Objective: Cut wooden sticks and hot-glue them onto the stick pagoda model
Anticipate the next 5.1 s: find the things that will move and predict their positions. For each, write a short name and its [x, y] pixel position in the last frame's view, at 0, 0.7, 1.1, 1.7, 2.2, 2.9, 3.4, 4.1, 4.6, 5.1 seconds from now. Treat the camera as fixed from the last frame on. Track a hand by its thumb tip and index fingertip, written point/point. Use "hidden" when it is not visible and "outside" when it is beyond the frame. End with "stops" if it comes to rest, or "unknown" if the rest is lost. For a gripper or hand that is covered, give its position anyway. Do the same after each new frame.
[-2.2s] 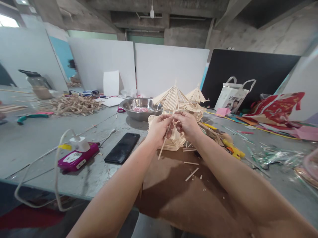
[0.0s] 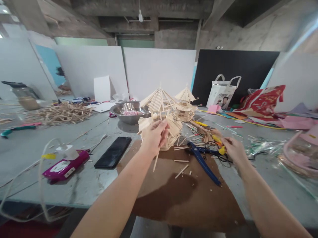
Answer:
blue-handled cutter: [201, 159] [205, 160] [216, 135] [217, 136] [213, 139] [225, 140] [202, 146] [196, 151] stops
long thin wooden stick: [159, 149] [172, 142] [175, 143] [176, 144] [181, 146] [180, 143] [182, 143] [185, 148] stops
left hand: [168, 121]/[168, 128] [179, 139]/[178, 146] [180, 140]/[178, 149] [181, 140]/[179, 148] [186, 144]/[185, 153] [182, 143]/[180, 152] [184, 143]/[180, 152] [184, 150]/[188, 152] [185, 150]/[188, 153] [185, 151]/[187, 155]

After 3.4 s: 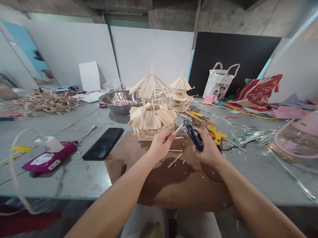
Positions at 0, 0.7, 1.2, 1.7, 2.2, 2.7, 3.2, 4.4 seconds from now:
blue-handled cutter: [194, 135] [187, 141] stops
left hand: [176, 134]/[172, 143] [176, 141]/[181, 143] [177, 141]/[181, 144] [177, 141]/[179, 145] [178, 140]/[179, 143] [179, 139]/[180, 140] stops
right hand: [195, 147]/[193, 130] [190, 152]/[186, 136] [191, 151]/[188, 136] [192, 151]/[188, 137] [190, 151]/[187, 139] [190, 150]/[187, 141] [191, 151]/[187, 138] [190, 150]/[186, 138]

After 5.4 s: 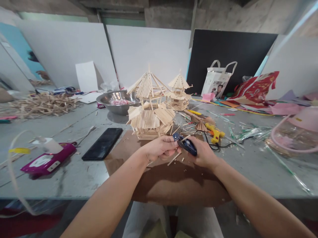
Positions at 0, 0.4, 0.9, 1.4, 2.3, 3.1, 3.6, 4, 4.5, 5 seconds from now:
blue-handled cutter: [186, 144] [186, 142] [185, 138] [186, 140] [188, 143] [192, 151] stops
long thin wooden stick: [168, 149] [170, 141] [173, 138] [175, 143] [163, 145] [166, 148] [157, 146] [153, 154] [149, 159] [149, 159]
short cut wooden stick piece: hidden hidden hidden hidden hidden [184, 147] [191, 136] [185, 140] [160, 125] [151, 105]
left hand: [180, 144]/[178, 152] [180, 140]/[178, 148] [180, 138]/[181, 141] [182, 141]/[180, 149] [177, 140]/[175, 147] [184, 148]/[182, 154] [175, 141]/[176, 141] [184, 143]/[184, 144] [169, 126]/[170, 131] [150, 102]/[150, 105]
right hand: [188, 153]/[184, 142] [188, 151]/[184, 140] [190, 149]/[185, 137] [191, 151]/[184, 132] [185, 146]/[186, 133] [186, 146]/[186, 152] [194, 134]/[192, 135] [189, 138]/[187, 138] [189, 139]/[186, 136] [188, 142]/[185, 141]

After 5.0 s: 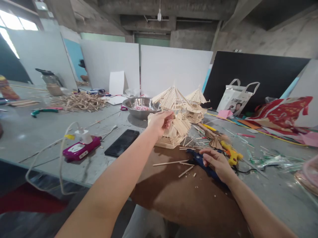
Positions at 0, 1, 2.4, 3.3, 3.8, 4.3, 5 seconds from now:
yellow hot glue gun: [232, 153] [232, 153] [232, 153] [231, 149] [239, 138] [240, 139] [212, 149]
short cut wooden stick piece: [173, 114] [173, 112] [172, 109] [189, 138] [187, 140] [189, 142] [186, 139]
left hand: [173, 111]/[172, 114] [172, 110]/[172, 111] [172, 109]/[172, 111] [187, 142]/[186, 142] [185, 143]/[185, 145] stops
right hand: [203, 155]/[200, 154] [204, 155]/[200, 155] [204, 155]/[201, 154] [227, 152]/[235, 155] [232, 141]/[232, 144] [231, 144]/[233, 141] [209, 156]/[208, 158]

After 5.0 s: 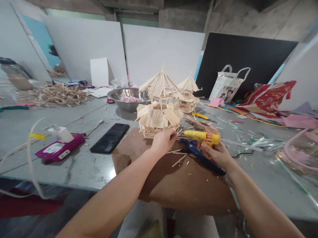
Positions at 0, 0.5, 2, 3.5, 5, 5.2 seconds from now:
yellow hot glue gun: [204, 138] [203, 138] [210, 135] [208, 135] [215, 131] [214, 130]
short cut wooden stick piece: [177, 130] [178, 130] [163, 106] [161, 98] [174, 140] hidden
left hand: [176, 136]/[176, 137] [176, 135]/[176, 137] [163, 104]/[161, 109] [161, 98]/[161, 101] [174, 144]/[174, 146] [179, 152]/[180, 153]
right hand: [201, 145]/[200, 147] [200, 145]/[201, 148] [206, 139]/[204, 142] [205, 141]/[203, 143] [213, 134]/[207, 135] [213, 134]/[207, 136]

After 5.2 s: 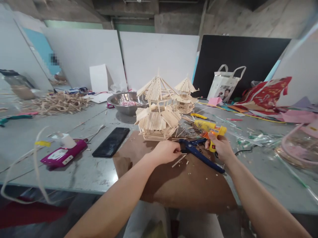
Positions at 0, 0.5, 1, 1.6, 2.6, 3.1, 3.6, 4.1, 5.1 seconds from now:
yellow hot glue gun: [211, 130] [226, 125] [228, 126] [229, 124] [227, 124] [232, 125] stops
short wooden stick piece: hidden hidden hidden hidden hidden [195, 122] [159, 110] [161, 106] [160, 103]
left hand: [178, 152]/[179, 154] [176, 154]/[177, 155] [175, 151]/[174, 152] [192, 137]/[192, 138] unknown
right hand: [210, 133]/[205, 135] [223, 126]/[221, 129] [226, 124]/[224, 128] [226, 124]/[223, 127] [226, 124]/[224, 128] [230, 124]/[227, 127] stops

